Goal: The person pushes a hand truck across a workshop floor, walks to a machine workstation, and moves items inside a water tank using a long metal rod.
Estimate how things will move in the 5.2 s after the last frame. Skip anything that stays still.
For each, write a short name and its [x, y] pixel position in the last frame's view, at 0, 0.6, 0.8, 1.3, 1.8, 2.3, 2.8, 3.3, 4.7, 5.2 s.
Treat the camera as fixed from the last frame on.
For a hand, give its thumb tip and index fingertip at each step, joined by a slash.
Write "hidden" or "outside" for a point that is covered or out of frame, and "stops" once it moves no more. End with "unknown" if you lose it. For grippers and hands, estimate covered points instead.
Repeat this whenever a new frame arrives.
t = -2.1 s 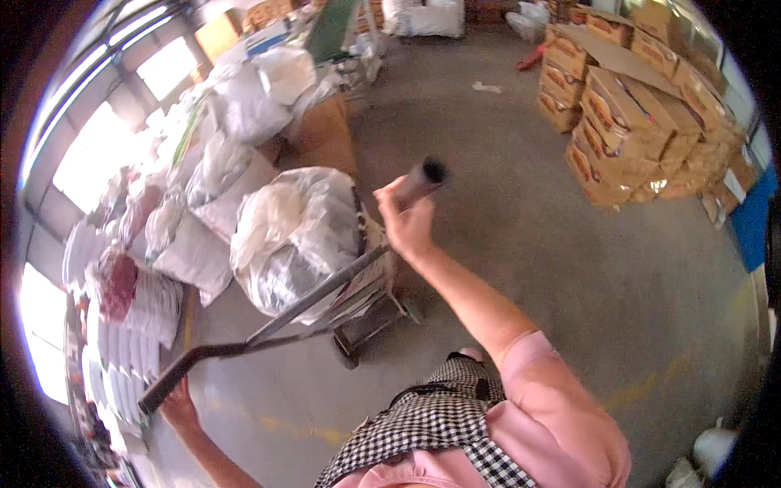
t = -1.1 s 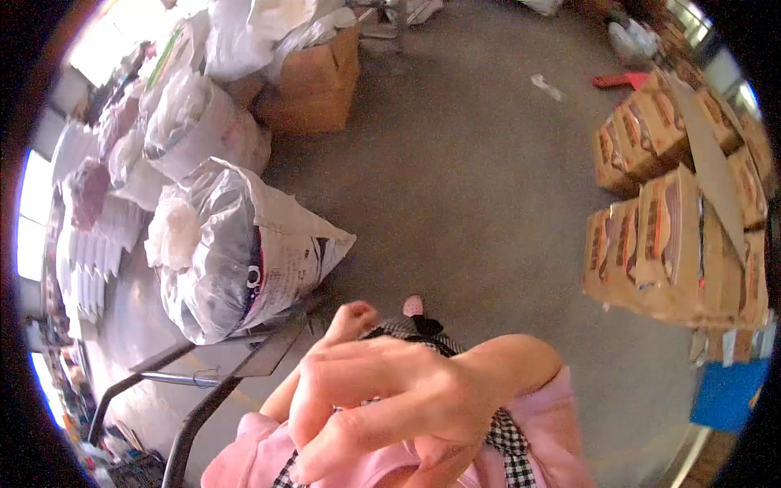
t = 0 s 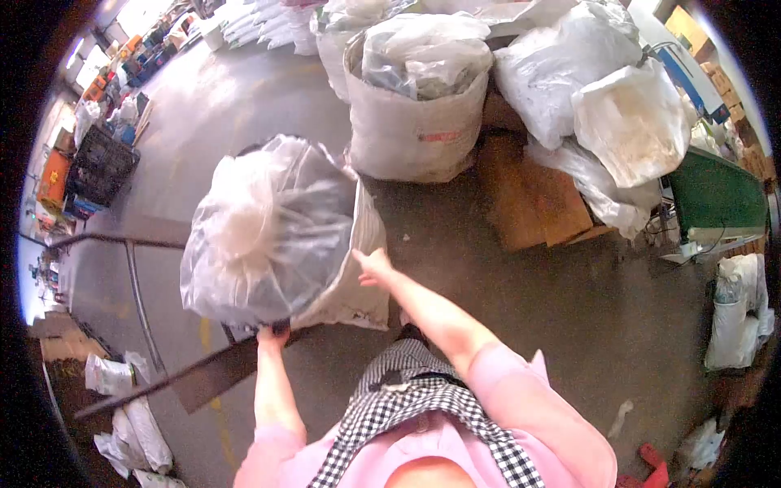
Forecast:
large white woven sack with plastic liner: [283, 238] [289, 240] [296, 222] [401, 223] [412, 220] [412, 224] [445, 206] [455, 204] [398, 237] [398, 237]
left hand: [266, 315]/[273, 311] [294, 321]/[292, 323] [341, 293]/[342, 296] [500, 268]/[496, 285] [492, 284]/[490, 309] [477, 307]/[475, 306] [539, 266]/[532, 273] [555, 256]/[551, 272] [459, 473]/[462, 474] [273, 483]/[276, 481]
right hand: [352, 251]/[371, 257] [384, 248]/[388, 259] [435, 212]/[429, 214] [507, 165]/[512, 172] [504, 200]/[509, 202] [517, 209]/[517, 209] [553, 177]/[553, 177] [559, 179]/[562, 180] [314, 295]/[304, 280] [114, 417]/[100, 405]

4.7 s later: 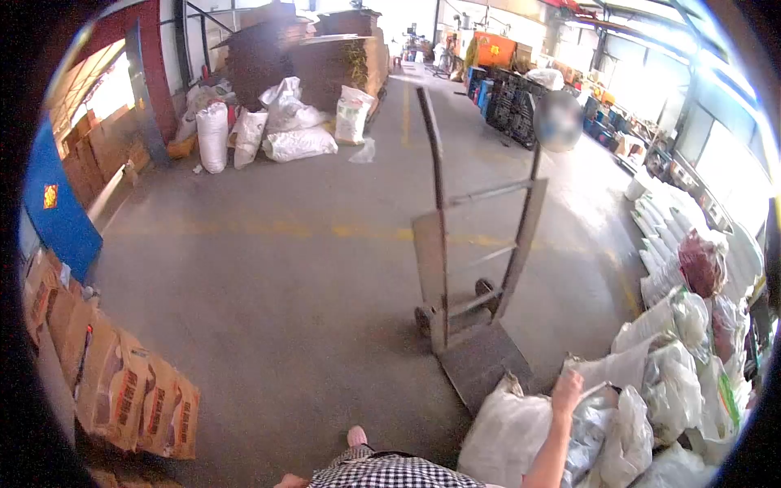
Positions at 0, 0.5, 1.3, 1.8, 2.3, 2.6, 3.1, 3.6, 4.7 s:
metal two-wheeled hand truck: [478, 262] [478, 262] [492, 245] [491, 243] [485, 263] [481, 263] [463, 271] [449, 273] [435, 272]
left hand: [306, 482]/[301, 484] [310, 296]/[310, 300] [380, 157]/[378, 159] [529, 99]/[532, 99] [534, 100]/[529, 101] [518, 95]/[513, 97] [461, 84]/[453, 87] [418, 80]/[412, 85] [342, 91]/[335, 98]
right hand: [561, 380]/[569, 372] [438, 158]/[450, 146] [431, 93]/[430, 95] [429, 88]/[437, 95] [422, 87]/[432, 103] [407, 88]/[421, 104] [381, 106]/[395, 122] [377, 129]/[389, 148] [458, 193]/[444, 200]

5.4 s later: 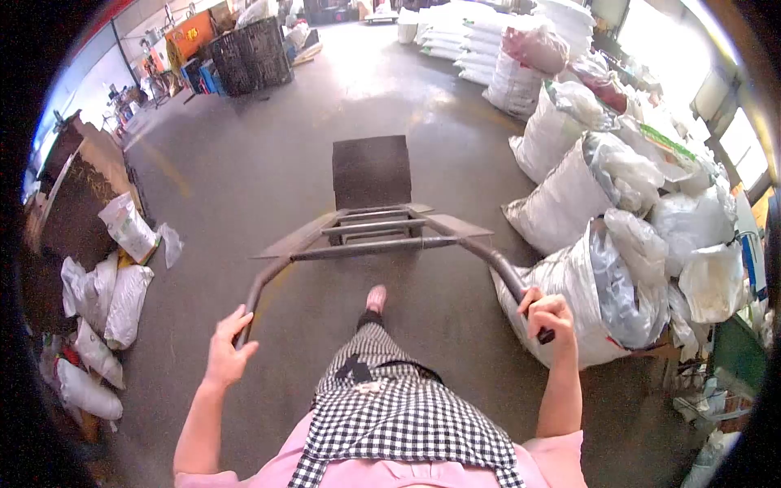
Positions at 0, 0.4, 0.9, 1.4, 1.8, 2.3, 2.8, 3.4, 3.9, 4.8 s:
metal two-wheeled hand truck: [373, 228] [358, 128] [356, 74] [374, 37] [375, 23] [378, 10] [371, 2] outside outside outside
left hand: [255, 349]/[249, 319] [260, 240]/[255, 210] [279, 137]/[276, 124] [333, 67]/[329, 63] [349, 48]/[345, 41] [351, 27]/[347, 25] [349, 14]/[346, 12] [350, 5]/[348, 5] outside outside
right hand: [538, 316]/[534, 331] [464, 227]/[464, 195] [413, 129]/[421, 114] [431, 65]/[433, 57] [427, 35]/[429, 32] [410, 20]/[412, 19] [397, 7]/[398, 7] outside outside outside

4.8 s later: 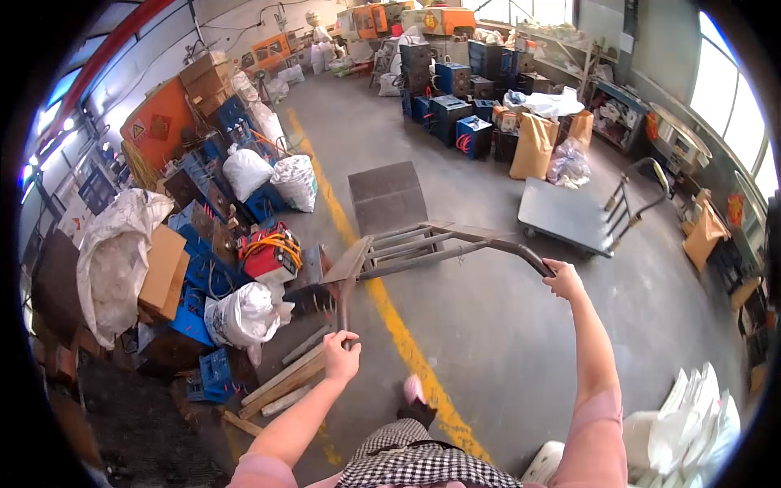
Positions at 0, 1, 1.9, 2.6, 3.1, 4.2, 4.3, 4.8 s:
metal two-wheeled hand truck: [405, 246] [372, 93] [343, 69] [325, 64] [318, 61] [298, 63] [297, 63] [286, 62]
left hand: [357, 347]/[355, 340] [340, 128]/[341, 128] [322, 89]/[323, 90] [312, 79]/[313, 79] [306, 76]/[306, 75] [291, 74]/[291, 74] [288, 74]/[288, 73] [273, 70]/[274, 71]
right hand: [548, 282]/[545, 262] [424, 101]/[423, 97] [374, 71]/[373, 69] [351, 62]/[351, 61] [339, 61]/[338, 60] [317, 61]/[316, 60] [314, 61]/[314, 60] [299, 58]/[299, 58]

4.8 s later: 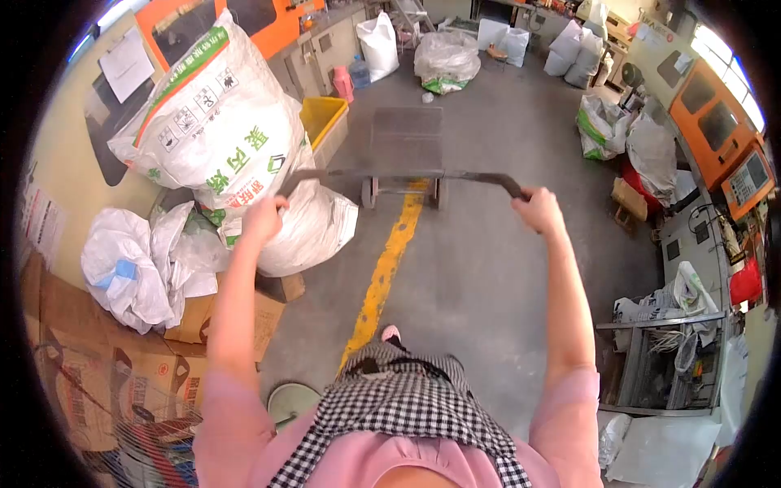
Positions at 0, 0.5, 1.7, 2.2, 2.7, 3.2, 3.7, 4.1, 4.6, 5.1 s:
metal two-wheeled hand truck: [405, 177] [395, 141] [382, 151] [372, 148] [376, 130] [385, 117] [388, 114] [388, 108] [382, 108] [391, 99]
left hand: [274, 215]/[286, 209] [264, 103]/[277, 100] [264, 51]/[259, 56] [262, 54]/[256, 59] [284, 46]/[283, 51] [306, 17]/[304, 20] [304, 12]/[299, 12] [300, 20]/[290, 24] [296, 22]/[287, 27] [307, 16]/[300, 17]
right hand: [518, 204]/[524, 193] [474, 89]/[481, 95] [500, 44]/[512, 54] [493, 43]/[504, 53] [501, 31]/[512, 43] [490, 8]/[500, 16] outside/[475, 4] outside/[466, 11] stops

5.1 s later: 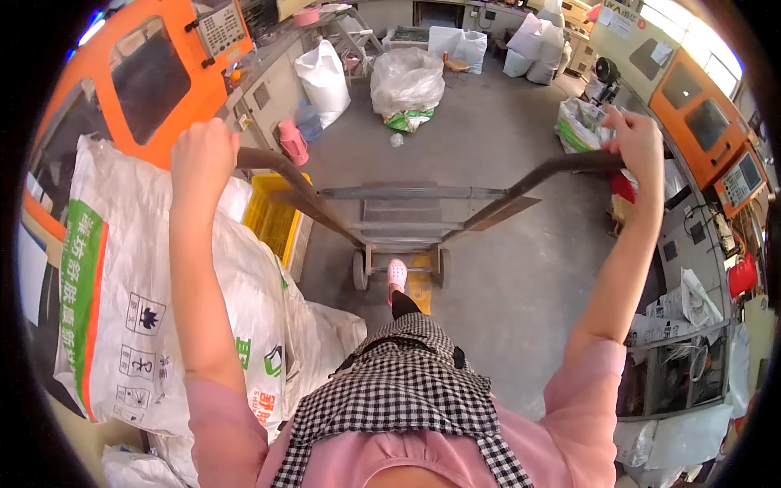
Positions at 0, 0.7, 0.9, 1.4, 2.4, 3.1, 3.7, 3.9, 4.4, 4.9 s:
metal two-wheeled hand truck: [403, 220] [416, 206] [415, 217] [414, 228] [405, 243] stops
small crumpled clear plastic bag: [397, 139] [397, 139] [397, 139] [397, 139] [397, 139] [397, 139] [397, 139] [397, 139] [395, 139] [368, 89]
left hand: [232, 137]/[217, 143] [251, 100]/[235, 110] [245, 113]/[227, 125] [232, 147]/[215, 153] [519, 301]/[513, 309] [519, 193]/[520, 199] [461, 137]/[464, 139] [454, 122]/[457, 126] [465, 117]/[467, 118] [390, 87]/[384, 95]
right hand: [610, 110]/[608, 125] [595, 86]/[594, 102] [603, 91]/[599, 103] [630, 120]/[630, 137] [586, 189]/[580, 183] [562, 159]/[562, 160] [437, 94]/[436, 97] [416, 103]/[415, 106] [396, 139]/[398, 142] [381, 85]/[377, 84]

